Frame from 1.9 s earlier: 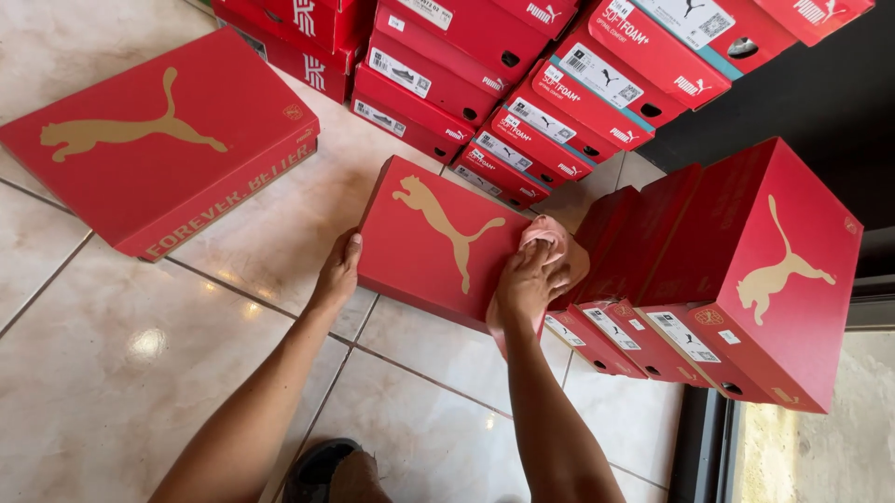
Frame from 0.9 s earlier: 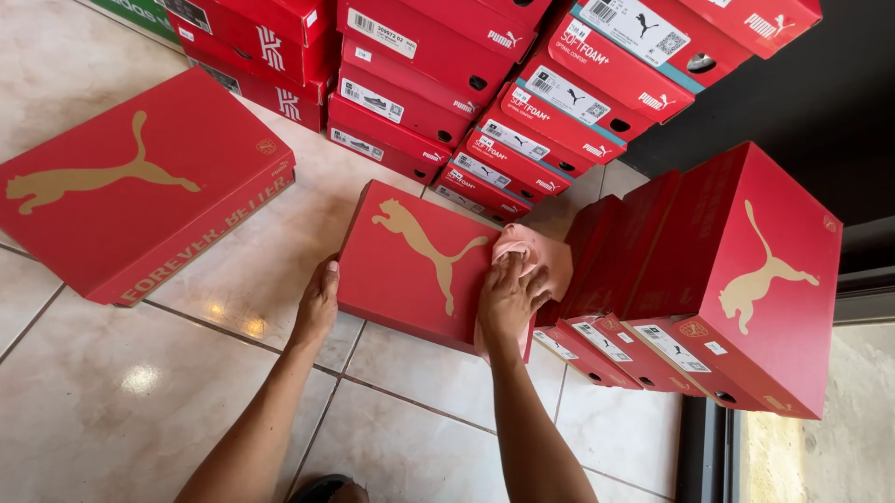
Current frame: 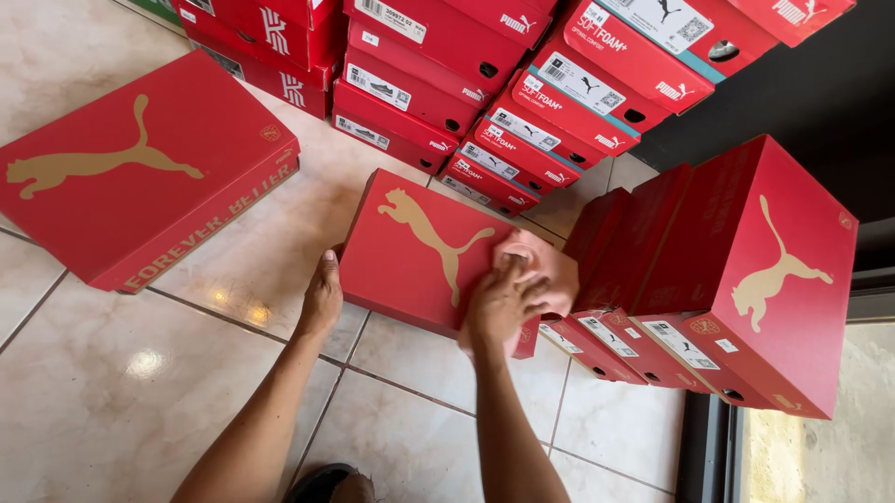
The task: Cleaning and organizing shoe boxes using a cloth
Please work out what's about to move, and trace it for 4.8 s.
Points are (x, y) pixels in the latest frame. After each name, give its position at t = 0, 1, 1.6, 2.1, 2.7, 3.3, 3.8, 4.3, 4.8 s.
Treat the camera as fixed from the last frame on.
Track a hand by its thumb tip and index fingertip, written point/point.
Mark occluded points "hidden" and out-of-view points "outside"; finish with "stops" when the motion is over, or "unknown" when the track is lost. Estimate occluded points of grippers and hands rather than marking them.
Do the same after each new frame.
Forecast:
pink cloth: (538, 272) (420, 222) (541, 270) (504, 248) (516, 324) (392, 215) (781, 301) (817, 349) (749, 227)
red Puma shoe box: (436, 261) (455, 274) (443, 268) (448, 271) (394, 312) (103, 143) (196, 136) stops
red Puma shoe box: (766, 272) (766, 272) (766, 272) (766, 272) (766, 272) (766, 272) (766, 272) (730, 267) (692, 303)
left hand: (336, 236)/(341, 240) (346, 248)/(347, 245) (348, 241)/(347, 246) (352, 244)/(356, 240) (307, 373)/(296, 325) outside (265, 260)/(268, 231) (745, 290)/(690, 252) (674, 233)/(598, 214)
right hand: (488, 268)/(511, 254) (392, 256)/(397, 223) (490, 266)/(514, 252) (464, 278)/(479, 254) (509, 297)/(510, 286) (418, 211)/(411, 177) (771, 336)/(785, 316) (795, 337)/(814, 331) (731, 293)/(743, 261)

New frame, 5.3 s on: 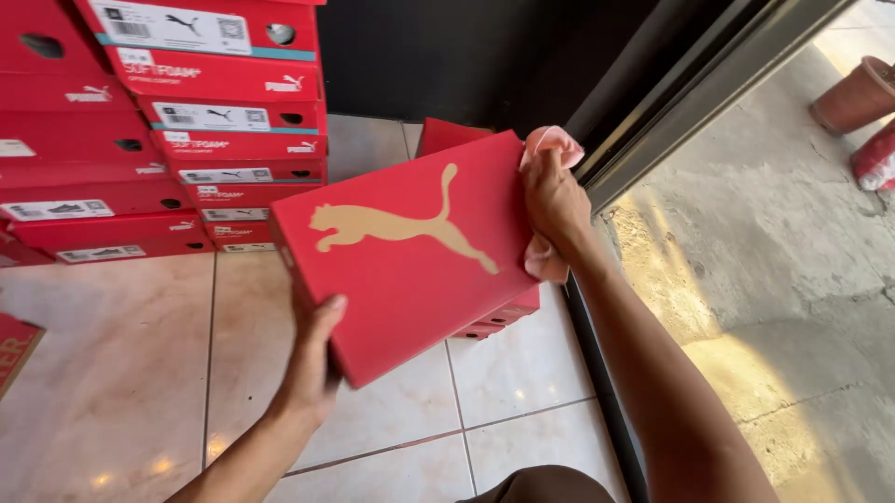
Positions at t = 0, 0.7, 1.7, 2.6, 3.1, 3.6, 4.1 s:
pink cloth: (551, 168) (269, 315) (324, 276) (351, 268) (125, 343) (295, 287) (293, 286)
red Puma shoe box: (413, 251) (220, 343) (236, 335) (257, 327) (280, 325) (262, 329) (270, 329)
left hand: (346, 291)/(309, 258) (80, 392)/(96, 384) (69, 379)/(92, 355) (102, 374)/(117, 357) (86, 373)/(134, 372) (68, 377)/(116, 355) (97, 367)/(130, 365)
right hand: (529, 165)/(542, 162) (237, 337)/(237, 308) (298, 300)/(310, 269) (334, 290)/(355, 267) (126, 378)/(119, 347) (260, 317)/(277, 281) (265, 326)/(277, 286)

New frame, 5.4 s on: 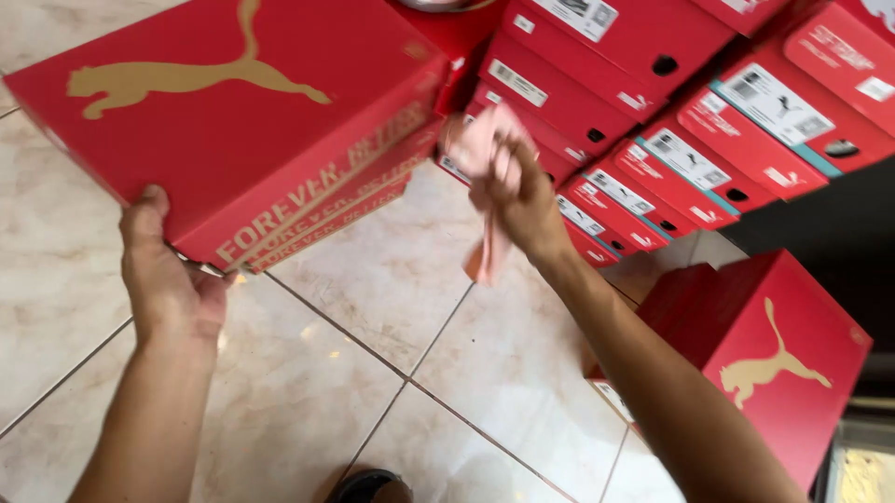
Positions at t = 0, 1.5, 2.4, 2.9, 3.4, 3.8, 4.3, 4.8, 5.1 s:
pink cloth: (482, 161) (767, 347) (813, 383) (842, 393) (716, 399) (764, 358) (795, 388) (805, 362) (817, 454)
red Puma shoe box: (776, 363) (708, 411) (720, 406) (757, 408) (790, 408) (770, 381) (728, 382) (690, 359) (687, 388)
left hand: (156, 202)/(160, 176) (739, 415)/(720, 352) (745, 420)/(724, 352) (753, 431)/(724, 352) (747, 410)/(720, 345) (716, 396)/(711, 352) (680, 392)/(631, 368) (666, 331)/(633, 311) (688, 320)/(655, 307)
right hand: (500, 180)/(500, 142) (746, 352)/(766, 335) (786, 381)/(814, 368) (825, 424)/(822, 400) (703, 451)/(699, 417) (756, 391)/(759, 374) (742, 400)/(775, 378) (786, 363)/(801, 357) (793, 431)/(815, 448)

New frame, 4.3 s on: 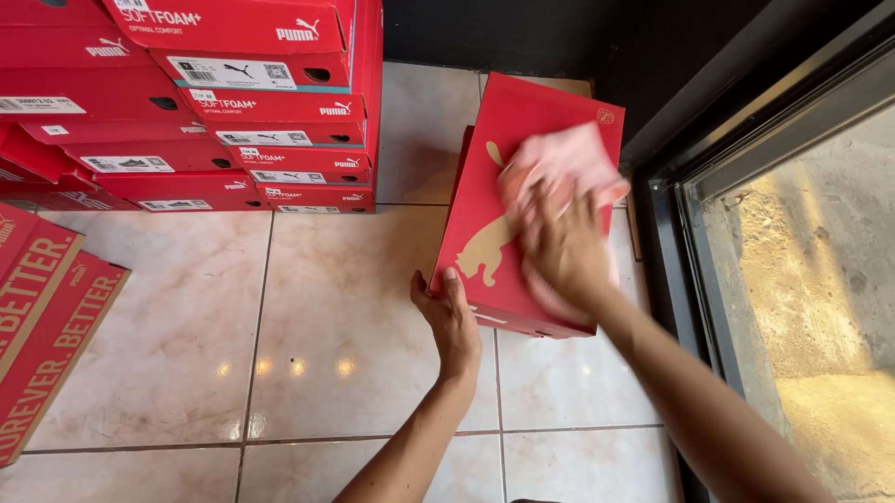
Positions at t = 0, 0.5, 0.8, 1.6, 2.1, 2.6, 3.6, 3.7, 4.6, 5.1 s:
pink cloth: (564, 175) (597, 115) (642, 210) (619, 197) (491, 202) (639, 246) (453, 199) (453, 200) (461, 202) (617, 223)
red Puma shoe box: (529, 203) (500, 200) (496, 240) (508, 246) (525, 246) (513, 253) (533, 261) (532, 264) (540, 265) (530, 258)
left hand: (458, 270)/(422, 271) (407, 219)/(385, 213) (387, 209)/(381, 204) (388, 200)/(398, 202) (399, 199)/(403, 197) (400, 202)/(406, 200) (399, 212)/(411, 198) (402, 208)/(411, 193) stops
right hand: (531, 224)/(537, 181) (579, 133)/(594, 111) (605, 208)/(644, 202) (569, 214)/(597, 186) (467, 256)/(472, 212) (608, 256)/(639, 242) (415, 253)/(422, 213) (416, 253)/(422, 212) (423, 261)/(430, 215) (552, 245)/(590, 211)

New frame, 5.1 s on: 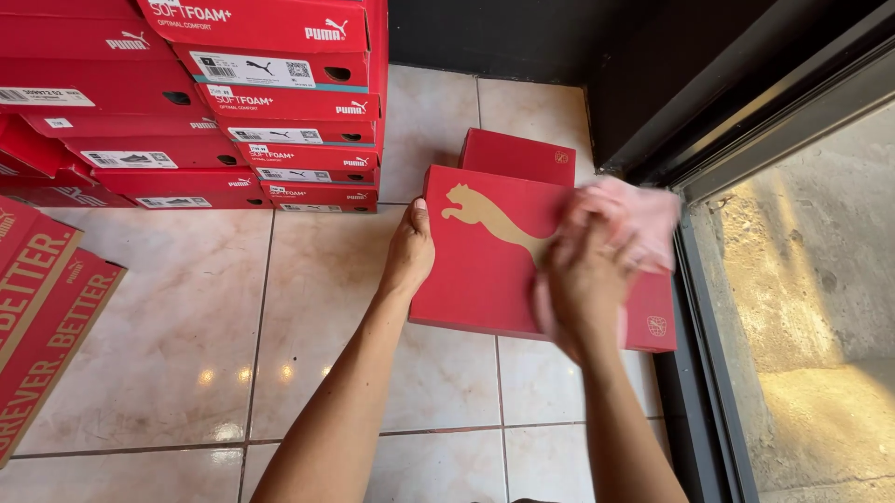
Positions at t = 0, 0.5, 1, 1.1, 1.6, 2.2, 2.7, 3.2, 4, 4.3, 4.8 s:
pink cloth: (622, 226) (590, 218) (483, 209) (565, 216) (661, 333) outside outside outside (502, 240) (532, 249) (491, 215)
red Puma shoe box: (538, 258) (541, 259) (552, 262) (552, 263) (525, 304) outside outside outside hidden hidden hidden
red Puma shoe box: (520, 156) (520, 156) (520, 156) (520, 156) (520, 156) (520, 156) (520, 156) (520, 156) (502, 238) (494, 226) (455, 249)
left hand: (421, 205)/(425, 199) (421, 201)/(423, 198) (437, 215)/(432, 202) (439, 200)/(434, 201) (416, 308)/(399, 264) outside outside outside (430, 331)/(431, 305) (431, 286)/(419, 262) (363, 279)/(376, 254)
right hand: (560, 246)/(596, 214) (543, 260)/(569, 215) (459, 273)/(471, 223) (526, 263)/(550, 215) (653, 304)/(648, 281) outside outside outside (499, 288)/(495, 257) (517, 264)/(542, 240) (489, 266)/(481, 245)

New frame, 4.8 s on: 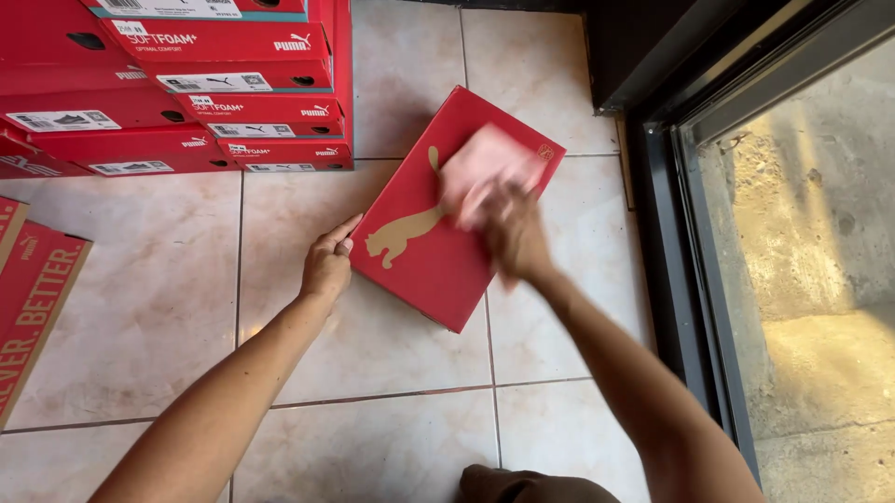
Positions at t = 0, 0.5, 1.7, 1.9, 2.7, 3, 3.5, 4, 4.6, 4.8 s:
pink cloth: (489, 170) (551, 202) (522, 168) (387, 220) (477, 193) (375, 222) (412, 211) (517, 179) (471, 220) (368, 226)
red Puma shoe box: (450, 210) (445, 242) (450, 236) (451, 229) (431, 222) (440, 223) (439, 224) (429, 230) (443, 246) (446, 250)
left hand: (351, 242)/(364, 215) (336, 213)/(318, 211) (350, 256)/(330, 220) (337, 249)/(326, 231) (308, 266)/(329, 246) (318, 261)/(334, 257) (313, 256)/(333, 250) (319, 242)/(339, 246) (321, 255)/(329, 230) (324, 262)/(313, 227)
right hand: (487, 227)/(479, 204) (535, 219)/(550, 208) (496, 193)/(509, 166) (374, 261)/(370, 229) (434, 231)/(444, 198) (377, 273)/(370, 252) (387, 254)/(394, 226) (500, 201)/(514, 182) (422, 252)/(437, 218) (342, 275)/(335, 248)

